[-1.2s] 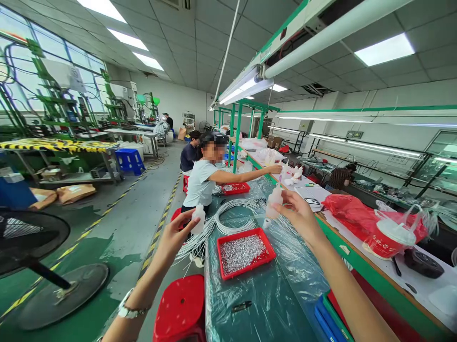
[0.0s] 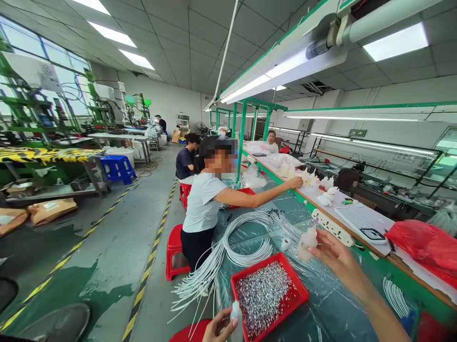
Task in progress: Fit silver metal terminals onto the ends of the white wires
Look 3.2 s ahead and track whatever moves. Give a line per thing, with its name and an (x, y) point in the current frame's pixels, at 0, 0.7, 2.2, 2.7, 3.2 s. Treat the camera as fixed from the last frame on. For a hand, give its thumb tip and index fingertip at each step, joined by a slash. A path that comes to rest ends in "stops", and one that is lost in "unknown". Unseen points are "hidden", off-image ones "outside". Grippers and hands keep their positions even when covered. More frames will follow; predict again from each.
small translucent squeeze bottle: (236, 321) (299, 247) (353, 198) hidden hidden
squeeze bottle with pink needle tip: (308, 243) (318, 251) (361, 202) hidden hidden
left hand: (237, 318)/(241, 310) (301, 247)/(300, 236) (354, 196)/(352, 194) unknown
right hand: (309, 242)/(309, 229) (320, 256)/(314, 239) (357, 198)/(359, 196) (400, 257)/(407, 243) unknown

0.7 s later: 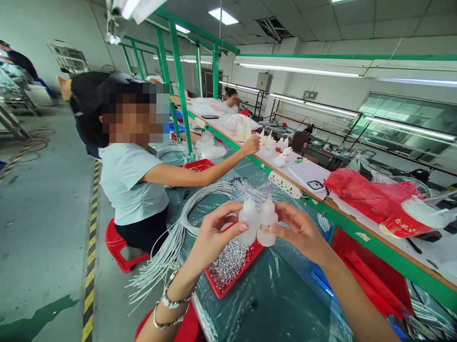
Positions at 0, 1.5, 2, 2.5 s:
small translucent squeeze bottle: (248, 222) (303, 158) hidden hidden
squeeze bottle with pink needle tip: (268, 223) (309, 161) hidden hidden
left hand: (249, 223)/(250, 210) (305, 156)/(303, 155) unknown
right hand: (269, 228)/(264, 210) (306, 158)/(308, 156) (334, 204)/(340, 191) outside

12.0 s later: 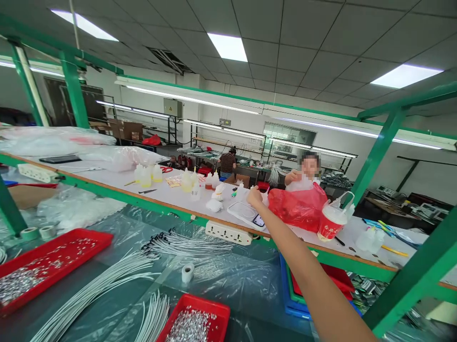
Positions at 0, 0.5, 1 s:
right hand: (245, 192)/(249, 190) (247, 195)/(251, 191) (260, 199)/(261, 195)

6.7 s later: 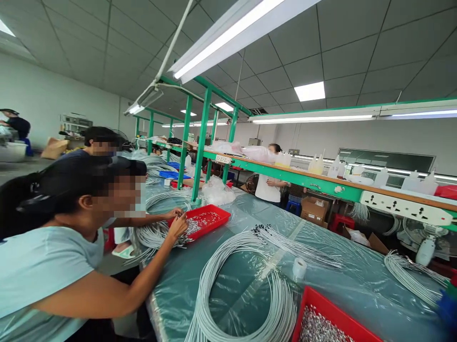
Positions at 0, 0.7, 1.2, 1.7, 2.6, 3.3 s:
coiled bundle of white wires: (208, 280) (206, 327) (204, 333) (206, 329) (204, 325) (208, 331)

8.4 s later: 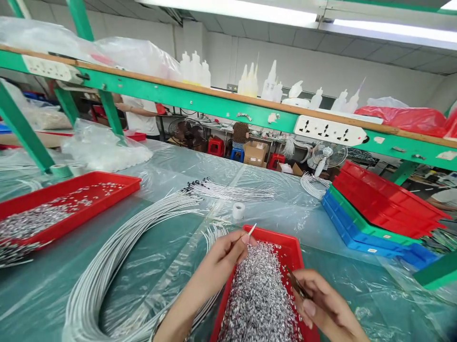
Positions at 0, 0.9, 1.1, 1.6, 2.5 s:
small black thread snips: (298, 287) (280, 261) (279, 263) (279, 261) (275, 266)
single white wire: (246, 237) (269, 253) (270, 256) (271, 260) (267, 262)
left hand: (251, 235)/(255, 250) (270, 252)/(272, 273) (274, 254)/(275, 272) (276, 258)/(272, 275) (270, 261)/(267, 270)
right hand: (301, 291)/(287, 280) (283, 261)/(271, 258) (282, 263)/(269, 261) (283, 262)/(271, 260) (278, 268)/(264, 266)

